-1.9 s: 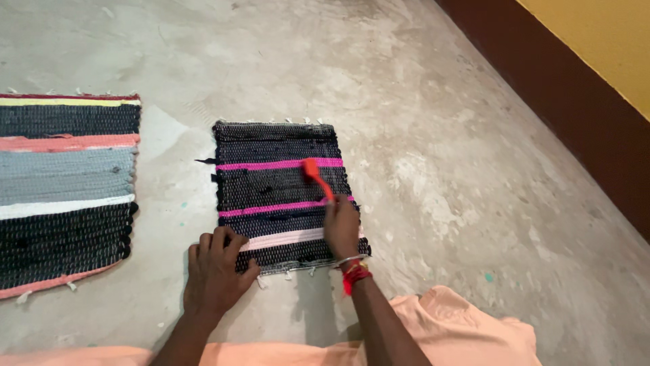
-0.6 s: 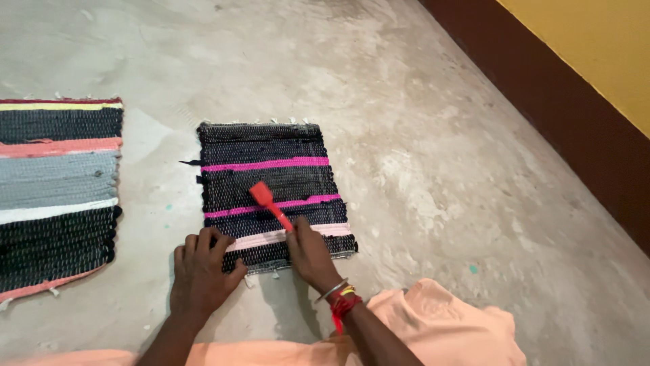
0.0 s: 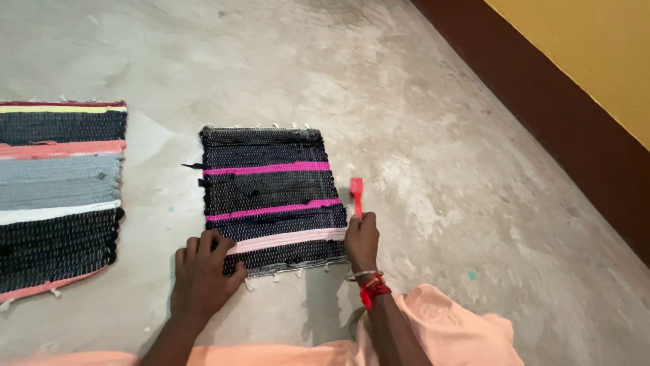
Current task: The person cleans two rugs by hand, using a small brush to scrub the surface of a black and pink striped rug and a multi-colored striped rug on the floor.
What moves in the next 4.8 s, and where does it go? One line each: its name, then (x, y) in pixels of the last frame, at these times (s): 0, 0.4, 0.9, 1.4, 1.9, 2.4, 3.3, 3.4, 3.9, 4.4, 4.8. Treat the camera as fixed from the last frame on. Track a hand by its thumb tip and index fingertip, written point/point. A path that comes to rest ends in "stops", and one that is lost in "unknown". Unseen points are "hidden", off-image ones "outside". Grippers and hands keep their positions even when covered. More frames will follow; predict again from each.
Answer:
small red brush: (357, 197) (278, 210) (332, 199) (339, 211) (339, 208) (309, 215) (351, 217) (344, 218) (343, 229) (310, 253) (354, 215)
right hand: (356, 214)/(359, 219) (297, 233)/(303, 235) (342, 220)/(348, 225) (351, 227)/(358, 236) (342, 223)/(348, 224) (327, 228)/(330, 227) (355, 233)/(360, 237) (352, 233)/(356, 237) (358, 241)/(362, 245) (326, 255)/(333, 263) (360, 232)/(368, 241)

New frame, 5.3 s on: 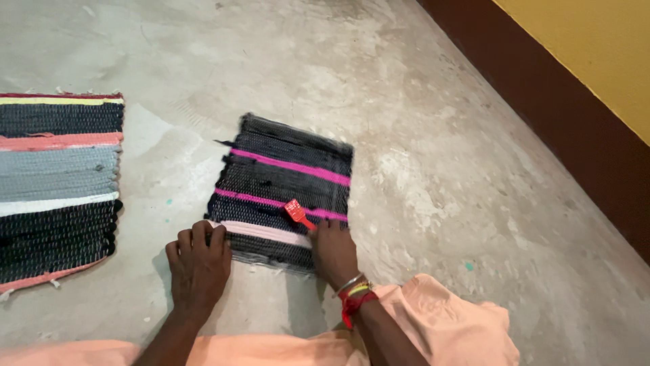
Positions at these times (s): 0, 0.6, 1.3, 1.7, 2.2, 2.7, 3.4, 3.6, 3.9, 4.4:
small red brush: (302, 218) (320, 212) (285, 216) (279, 219) (356, 215) (321, 218) (323, 224) (353, 220) (323, 216) (368, 217)
black and pink striped rug: (284, 190) (275, 201) (265, 180) stops
left hand: (228, 245)/(220, 232) (251, 256)/(225, 220) (238, 246)/(216, 223) (240, 251)/(219, 228) (235, 252)/(222, 234) (230, 252)/(224, 236) stops
right hand: (312, 234)/(322, 232) (322, 227)/(328, 231) (295, 234)/(301, 234) (294, 234)/(296, 233) (364, 224)/(369, 229) (336, 230)/(335, 227) (339, 232)/(341, 233) (368, 229)/(370, 232) (338, 230)/(341, 229) (376, 226)/(380, 230)

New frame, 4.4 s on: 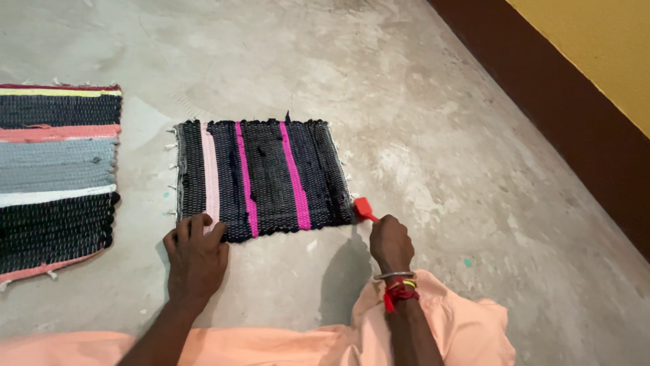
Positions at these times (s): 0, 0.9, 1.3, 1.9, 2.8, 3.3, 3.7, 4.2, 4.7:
small red brush: (367, 212) (359, 200) (311, 217) (289, 223) (318, 221) (307, 206) (357, 206) (315, 202) (312, 195)
right hand: (375, 221)/(378, 226) (367, 213)/(370, 215) (329, 229)/(327, 225) (312, 231)/(312, 229) (342, 228)/(344, 226) (330, 220)/(330, 220) (376, 220)/(376, 220) (335, 213)/(337, 214) (329, 216)/(330, 213)

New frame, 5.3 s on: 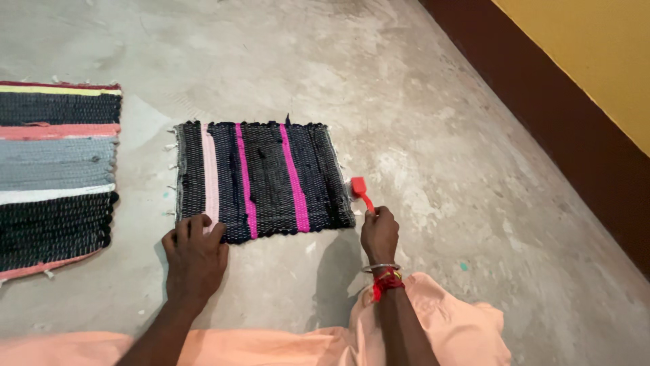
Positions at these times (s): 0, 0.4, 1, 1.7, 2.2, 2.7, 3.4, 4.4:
small red brush: (363, 195) (306, 191) (318, 185) (315, 183) (355, 191) (304, 188) (292, 185) (342, 180)
right hand: (368, 210)/(371, 212) (323, 211)/(325, 209) (334, 207)/(336, 205) (331, 209)/(334, 204) (362, 207)/(366, 211) (323, 208)/(324, 204) (315, 214)/(312, 211) (355, 201)/(357, 205)

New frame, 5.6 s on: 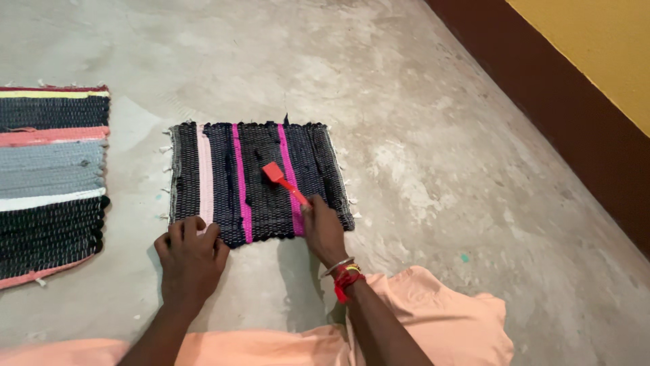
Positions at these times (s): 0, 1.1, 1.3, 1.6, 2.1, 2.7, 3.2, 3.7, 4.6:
small red brush: (283, 182) (340, 178) (345, 178) (331, 172) (333, 177) (319, 174) (299, 171) (353, 174) (314, 166)
right hand: (306, 205)/(309, 205) (352, 198)/(355, 201) (350, 199)/(353, 199) (338, 192)/(342, 189) (345, 191)/(348, 193) (329, 190)/(333, 187) (315, 190)/(318, 188) (356, 189)/(359, 190) (325, 188)/(327, 191)

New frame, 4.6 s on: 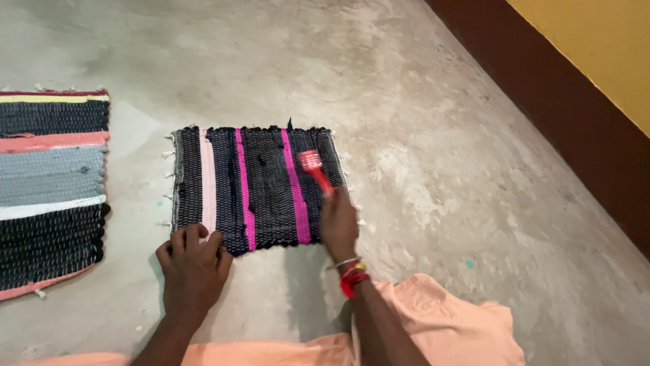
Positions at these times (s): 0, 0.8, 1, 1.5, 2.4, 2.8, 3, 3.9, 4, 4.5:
small red brush: (317, 171) (286, 194) (282, 192) (326, 185) (273, 206) (360, 195) (321, 193) (288, 201) (289, 201) (356, 197)
right hand: (328, 193)/(330, 195) (308, 212)/(311, 210) (301, 211)/(306, 211) (338, 205)/(343, 205) (300, 226)/(305, 225) (368, 212)/(373, 219) (331, 215)/(337, 218) (306, 225)/(311, 227) (307, 225)/(313, 223) (368, 216)/(372, 224)

